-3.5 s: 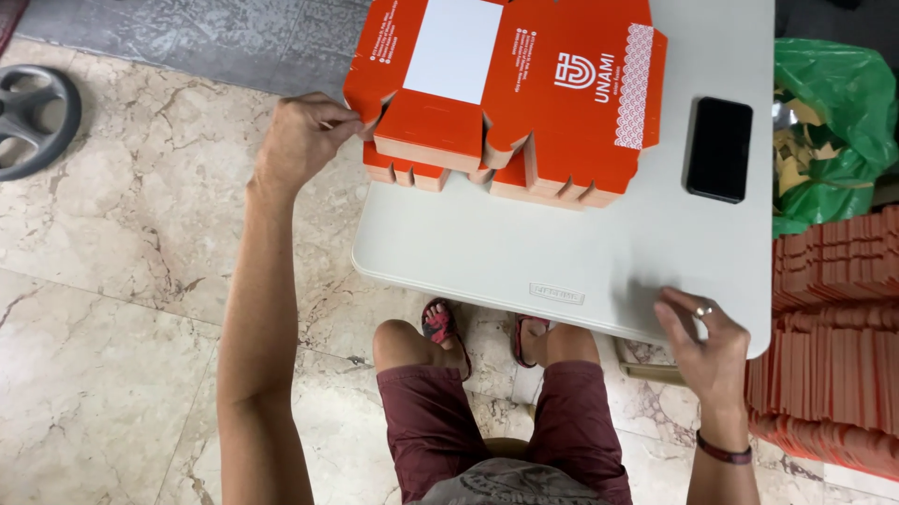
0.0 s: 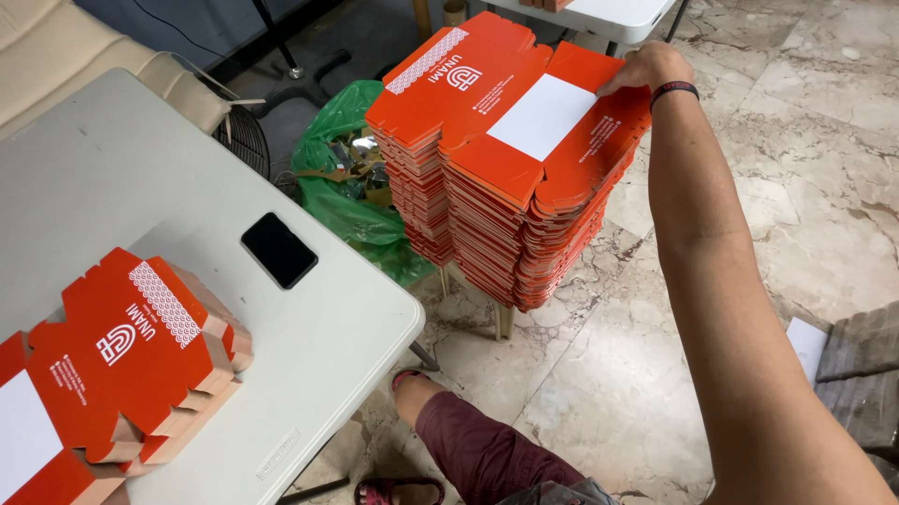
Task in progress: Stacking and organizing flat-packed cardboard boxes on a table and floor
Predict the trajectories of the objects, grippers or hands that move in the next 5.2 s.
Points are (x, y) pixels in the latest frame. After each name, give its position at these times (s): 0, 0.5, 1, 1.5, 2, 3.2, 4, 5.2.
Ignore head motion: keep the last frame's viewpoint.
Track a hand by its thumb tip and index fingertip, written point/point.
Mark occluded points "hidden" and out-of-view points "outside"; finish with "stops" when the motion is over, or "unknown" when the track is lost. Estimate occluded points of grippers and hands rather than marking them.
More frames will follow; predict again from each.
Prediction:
thick bundle of flat orange UNAMI boxes: (513, 112) (511, 116) (521, 114) (524, 141) (542, 192) (588, 135) (584, 199) (486, 358)
right hand: (598, 95)/(630, 77) (597, 94)/(638, 68) (612, 98)/(644, 91) (710, 152)/(685, 166) (636, 229)/(624, 229) (673, 214)/(676, 181) (693, 270)/(689, 256) (628, 350)/(619, 332)

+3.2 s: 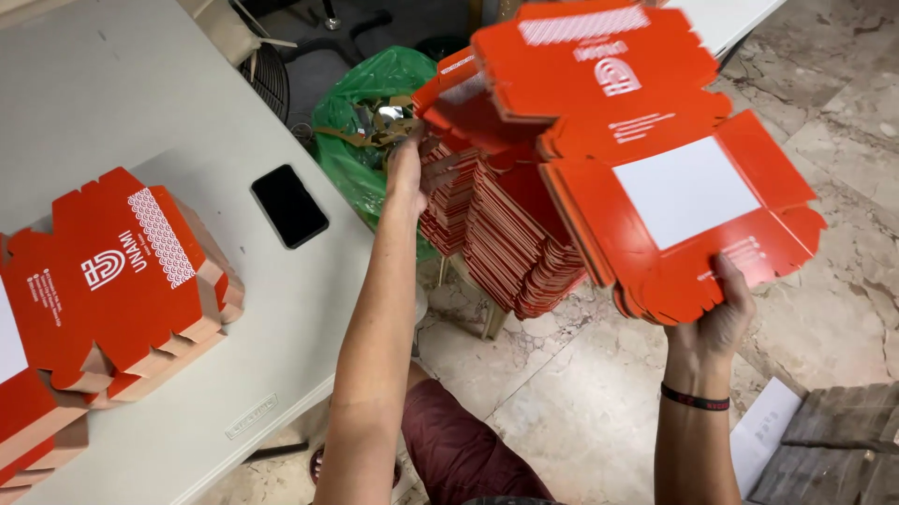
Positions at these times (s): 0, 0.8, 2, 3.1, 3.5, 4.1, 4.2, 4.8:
thick bundle of flat orange UNAMI boxes: (649, 157) (623, 222) (488, 361) (371, 473) outside outside outside (225, 373)
left hand: (421, 122)/(432, 125) (432, 170)/(456, 168) (161, 433)/(245, 367) outside outside outside outside outside
right hand: (719, 258)/(727, 225) (722, 318)/(720, 302) (636, 384)/(627, 362) (488, 383)/(486, 380) (480, 427)/(478, 399) (498, 465)/(469, 426) (484, 469)/(458, 425) (341, 313)/(344, 246)

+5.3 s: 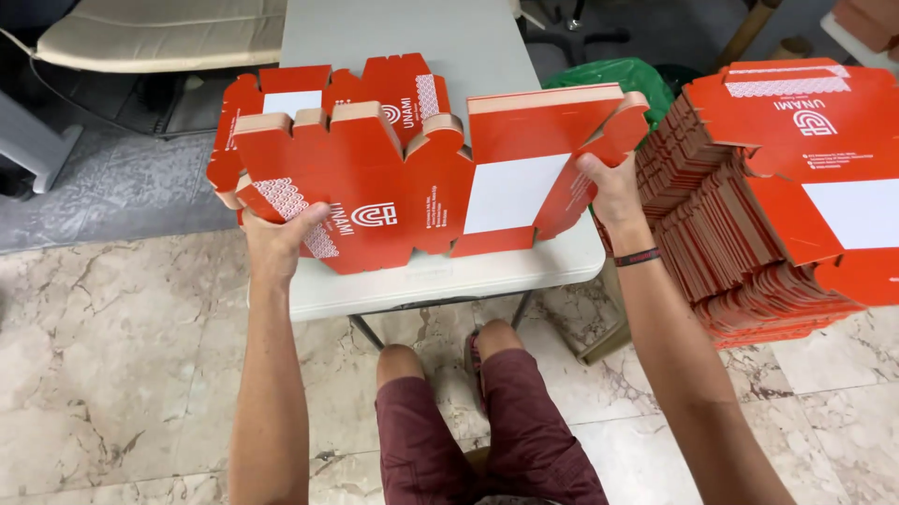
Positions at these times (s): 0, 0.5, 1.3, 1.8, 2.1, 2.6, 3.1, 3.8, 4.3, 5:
thick bundle of flat orange UNAMI boxes: (442, 185) (451, 175) (445, 176) (412, 429) (413, 466) (419, 456) (402, 459) (390, 489) (396, 487) (420, 493)
left hand: (336, 205)/(300, 176) (345, 208)/(314, 178) (355, 238)/(326, 244) (334, 467)/(311, 491) (311, 486)/(312, 481) (328, 486)/(346, 484) (315, 441)/(276, 417) (356, 399)/(346, 446) (313, 415)/(324, 461) (317, 445)/(345, 488)
right hand: (566, 156)/(593, 112) (569, 152)/(588, 107) (552, 179)/(564, 187) (492, 389)/(525, 417) (469, 384)/(480, 359) (391, 351)/(422, 360) (376, 374)/(407, 363) (366, 440)/(403, 413) (484, 374)/(469, 390) (501, 486)/(481, 470)

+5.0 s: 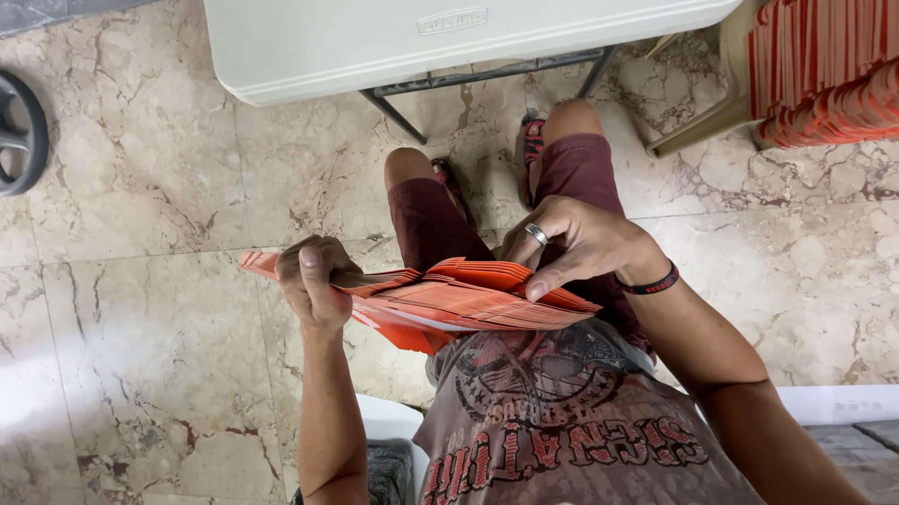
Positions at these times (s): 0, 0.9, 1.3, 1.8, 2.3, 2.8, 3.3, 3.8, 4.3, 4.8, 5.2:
thick bundle of flat orange UNAMI boxes: (428, 299) (432, 280) (433, 278) (430, 277) (432, 274) (428, 271) (432, 272) (431, 271) stops
left hand: (306, 247)/(352, 286) (315, 243)/(351, 278) (315, 245)/(351, 279) (318, 244)/(349, 279) (318, 243)/(348, 278) (323, 239)/(354, 273) (327, 236)/(346, 279) (331, 237)/(352, 273) stops
right hand: (522, 299)/(500, 281) (519, 291)/(493, 251) (519, 283)/(491, 245) (517, 314)/(480, 250) (512, 288)/(480, 242) (507, 244)/(470, 234) (514, 293)/(472, 236) (499, 237)/(476, 208) (508, 307)/(469, 231) (507, 288)/(473, 234) (494, 236)/(473, 226)

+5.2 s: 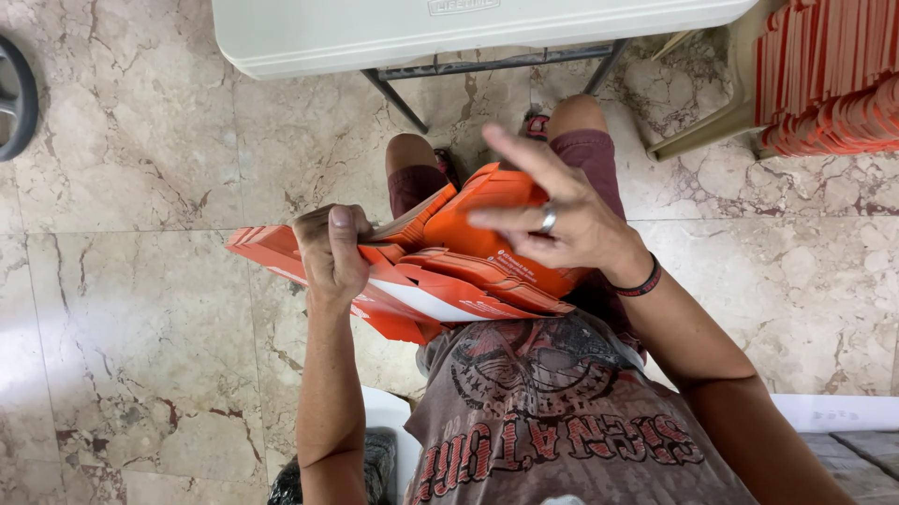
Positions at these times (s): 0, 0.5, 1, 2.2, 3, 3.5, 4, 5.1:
thick bundle of flat orange UNAMI boxes: (428, 250) (426, 251) (426, 251) (423, 248) (426, 248) (437, 232) (474, 201) (575, 104)
thin bundle of flat orange UNAMI boxes: hidden hidden hidden hidden hidden (432, 276) (477, 217) (486, 200)
left hand: (339, 210)/(353, 253) (342, 209)/(357, 251) (342, 215)/(354, 253) (345, 213)/(358, 252) (348, 212)/(360, 251) (417, 192)/(395, 204) (558, 111)/(518, 123) (409, 167)/(406, 69)
right hand: (498, 223)/(480, 210) (496, 286)/(471, 225) (505, 282)/(473, 228) (497, 288)/(475, 227) (502, 270)/(479, 226) (522, 206)/(508, 208) (559, 161)/(573, 147) (623, 205)/(626, 222)

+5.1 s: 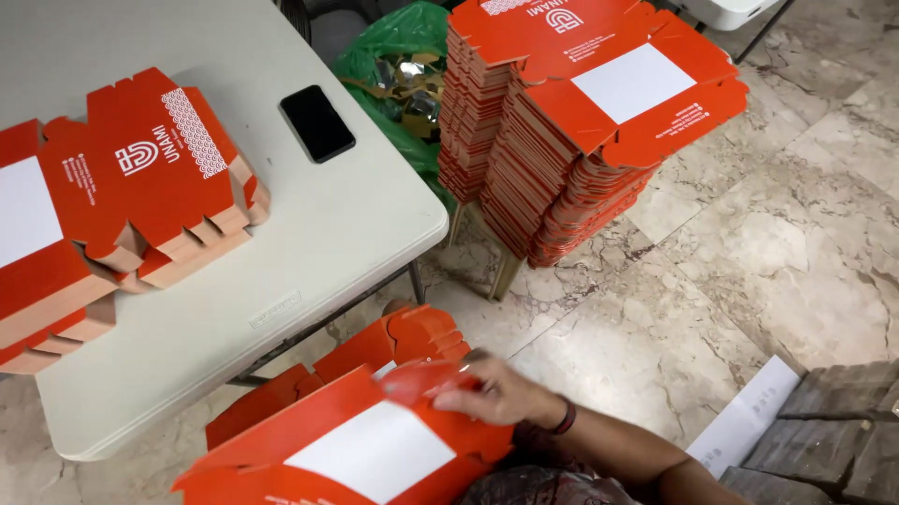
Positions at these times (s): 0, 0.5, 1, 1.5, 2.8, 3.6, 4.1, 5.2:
thick bundle of flat orange UNAMI boxes: (351, 376) (354, 417) (356, 441) (378, 472) (175, 254) outside (30, 193) (74, 207)
thin bundle of flat orange UNAMI boxes: (351, 452) (627, 10) (585, 61) (585, 61) (585, 61) (585, 61) hidden hidden
right hand: (442, 393)/(455, 401) (722, 46)/(733, 35) (700, 286)/(634, 283) (448, 377)/(463, 383) (354, 171)/(361, 130) (182, 56)/(173, 57) (175, 99)/(178, 105) (195, 120)/(202, 125)

